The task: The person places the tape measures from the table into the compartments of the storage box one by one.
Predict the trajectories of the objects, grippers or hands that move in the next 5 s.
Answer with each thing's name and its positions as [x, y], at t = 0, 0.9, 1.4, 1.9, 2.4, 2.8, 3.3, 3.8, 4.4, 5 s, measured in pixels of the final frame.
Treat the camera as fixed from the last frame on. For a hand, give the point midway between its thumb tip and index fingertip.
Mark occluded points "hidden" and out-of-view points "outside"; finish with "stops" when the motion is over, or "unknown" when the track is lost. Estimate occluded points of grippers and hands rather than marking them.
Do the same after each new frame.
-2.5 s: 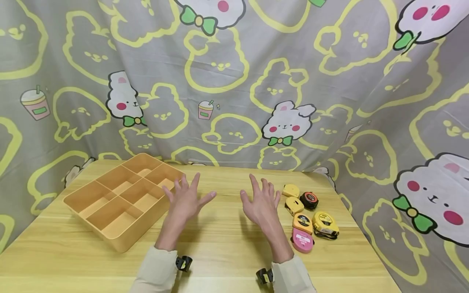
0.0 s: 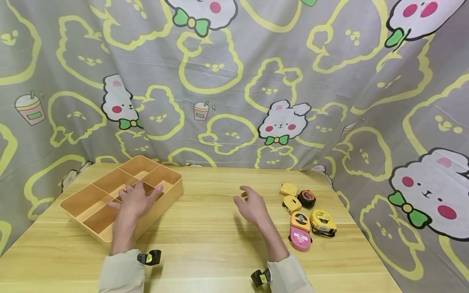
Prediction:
orange six-compartment storage box: [123, 199] [140, 197] [153, 196] [167, 197] [178, 199] [183, 200] [188, 202] [195, 206] [196, 206] [207, 207]
left hand: [150, 183] [162, 186] [171, 187] [183, 188] [190, 190] [196, 193] [201, 196] [209, 201] [205, 202] [217, 203]
right hand: [237, 192] [227, 196] [221, 193] [223, 193] [221, 194] [224, 193] [228, 192] [235, 191] [237, 193] [247, 195]

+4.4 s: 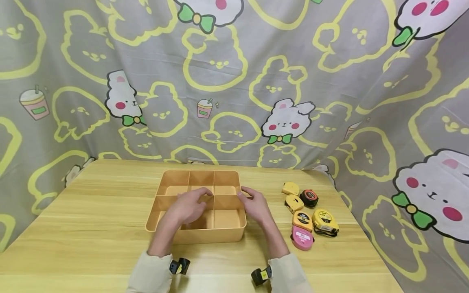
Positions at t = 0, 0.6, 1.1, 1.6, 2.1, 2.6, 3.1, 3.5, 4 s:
orange six-compartment storage box: [199, 203] [209, 205] stops
left hand: [208, 200] [219, 201] [212, 195] [176, 175] [166, 178] [166, 183] [167, 185] [168, 187] [169, 188]
right hand: [239, 191] [250, 193] stops

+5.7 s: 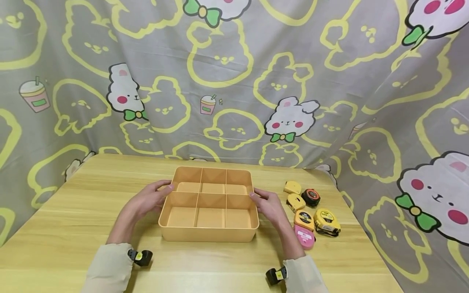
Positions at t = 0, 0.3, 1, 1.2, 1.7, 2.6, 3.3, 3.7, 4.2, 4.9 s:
orange six-compartment storage box: [211, 202] [211, 202] [223, 203] stops
left hand: [171, 185] [172, 185] [184, 186] [186, 186] [187, 186] [186, 183] stops
right hand: [252, 192] [252, 192] [263, 193] [265, 193] [265, 193] [265, 194] [266, 193] [266, 194] [266, 193] [269, 193]

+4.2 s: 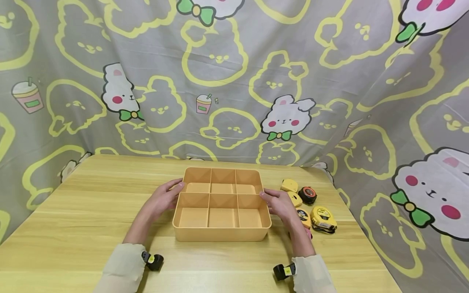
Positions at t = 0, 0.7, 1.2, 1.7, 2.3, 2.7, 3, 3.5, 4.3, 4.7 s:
right hand: [262, 192] [266, 191] [270, 189] [271, 189] [275, 187] [278, 187] [279, 187] [288, 183] [295, 186] [296, 188]

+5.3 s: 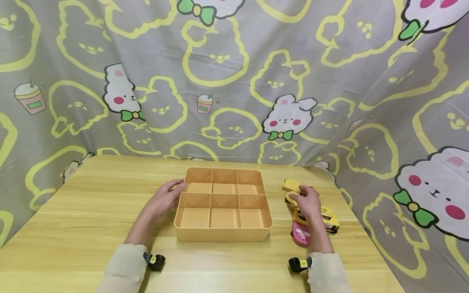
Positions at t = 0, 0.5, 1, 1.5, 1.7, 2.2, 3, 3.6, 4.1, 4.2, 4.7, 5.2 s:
right hand: [297, 192] [296, 192] [295, 196] [294, 198] [294, 198] [290, 200] [288, 202] [287, 202] [288, 202] [288, 202] [289, 198] [285, 196]

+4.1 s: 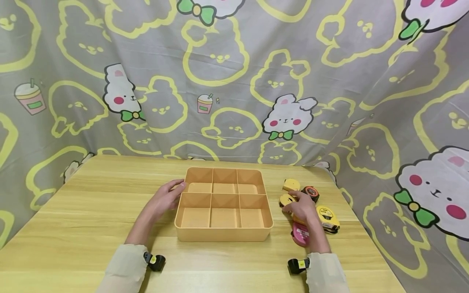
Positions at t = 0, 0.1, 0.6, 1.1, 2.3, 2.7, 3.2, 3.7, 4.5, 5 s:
small yellow tape measure with black mark: [287, 200] [287, 200] [289, 197] [286, 196] [283, 195] [283, 194] [281, 193] [282, 191] [279, 189] [273, 190]
right hand: [289, 202] [288, 202] [289, 198] [286, 196] [283, 196] [283, 195] [281, 193] [282, 190] [279, 189] [272, 189]

